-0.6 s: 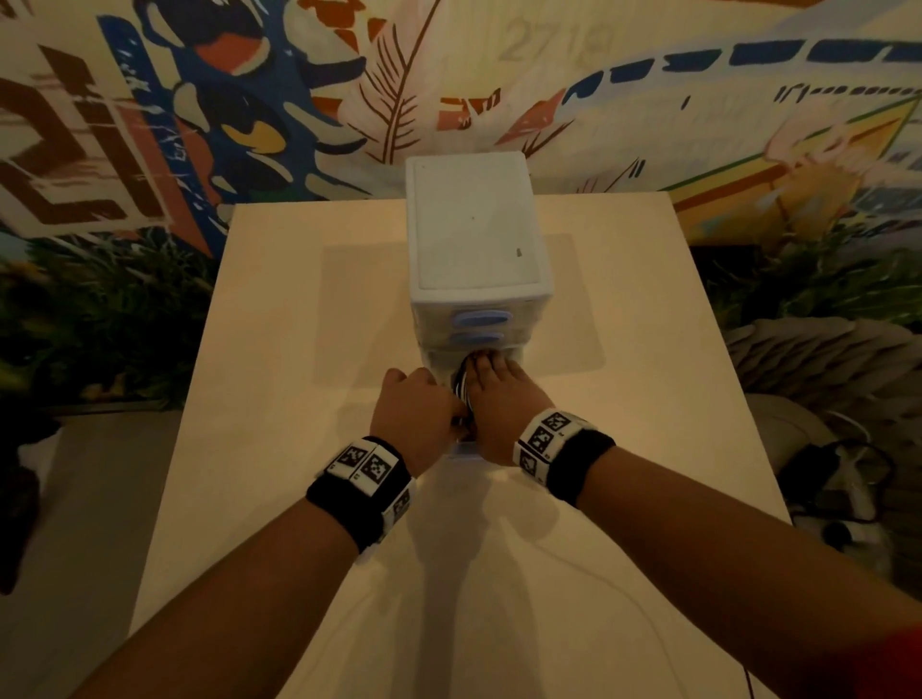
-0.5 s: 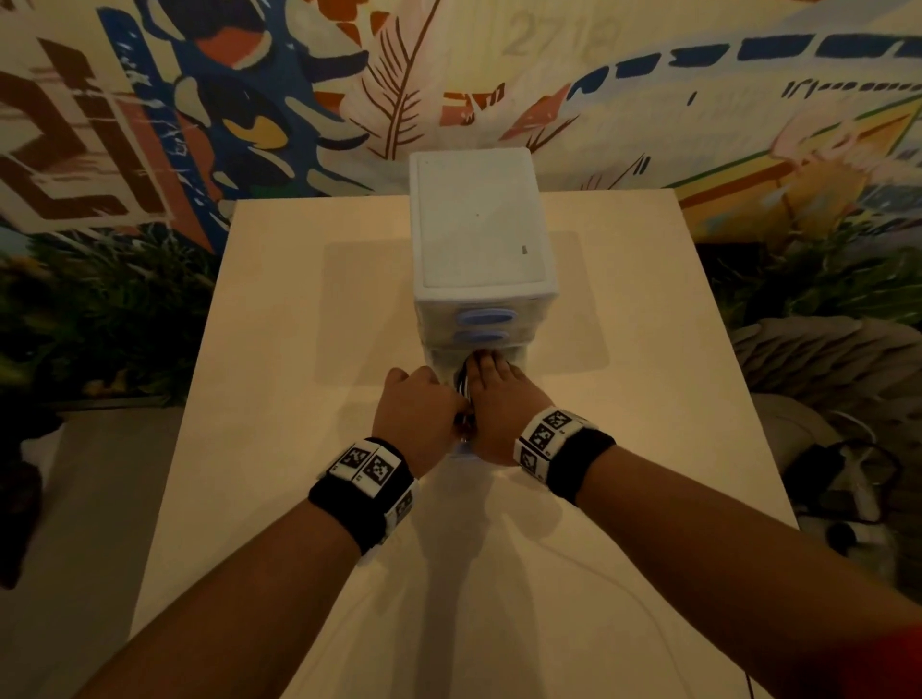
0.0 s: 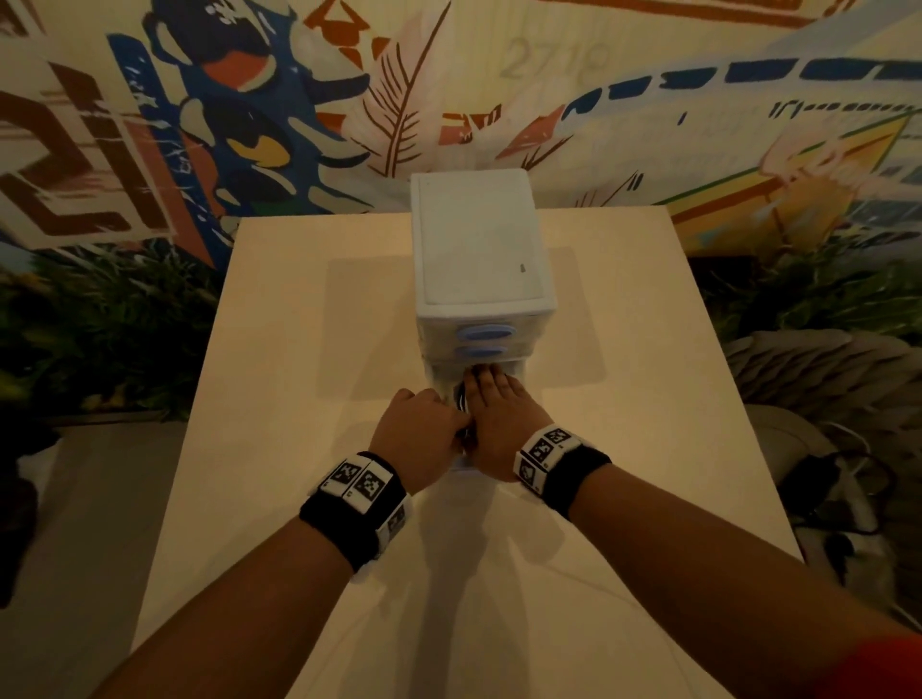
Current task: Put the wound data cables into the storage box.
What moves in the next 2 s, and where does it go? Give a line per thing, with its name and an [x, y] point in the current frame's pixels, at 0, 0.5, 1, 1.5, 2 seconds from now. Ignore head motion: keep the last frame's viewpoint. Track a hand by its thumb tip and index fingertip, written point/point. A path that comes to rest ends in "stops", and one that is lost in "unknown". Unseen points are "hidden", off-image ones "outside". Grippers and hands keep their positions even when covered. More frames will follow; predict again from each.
coiled black and white data cables: [464, 405] [481, 406] [493, 400] [493, 400] hidden
clear plastic drawer with blue handle: [467, 424] [467, 424] [467, 424] [492, 406] [482, 361]
left hand: [465, 428]/[462, 434] [458, 289]/[461, 245] [456, 271]/[404, 239] stops
right hand: [454, 436]/[467, 370] [483, 431]/[483, 382] [496, 480]/[477, 485] [505, 444]/[493, 429] [490, 375]/[481, 367]

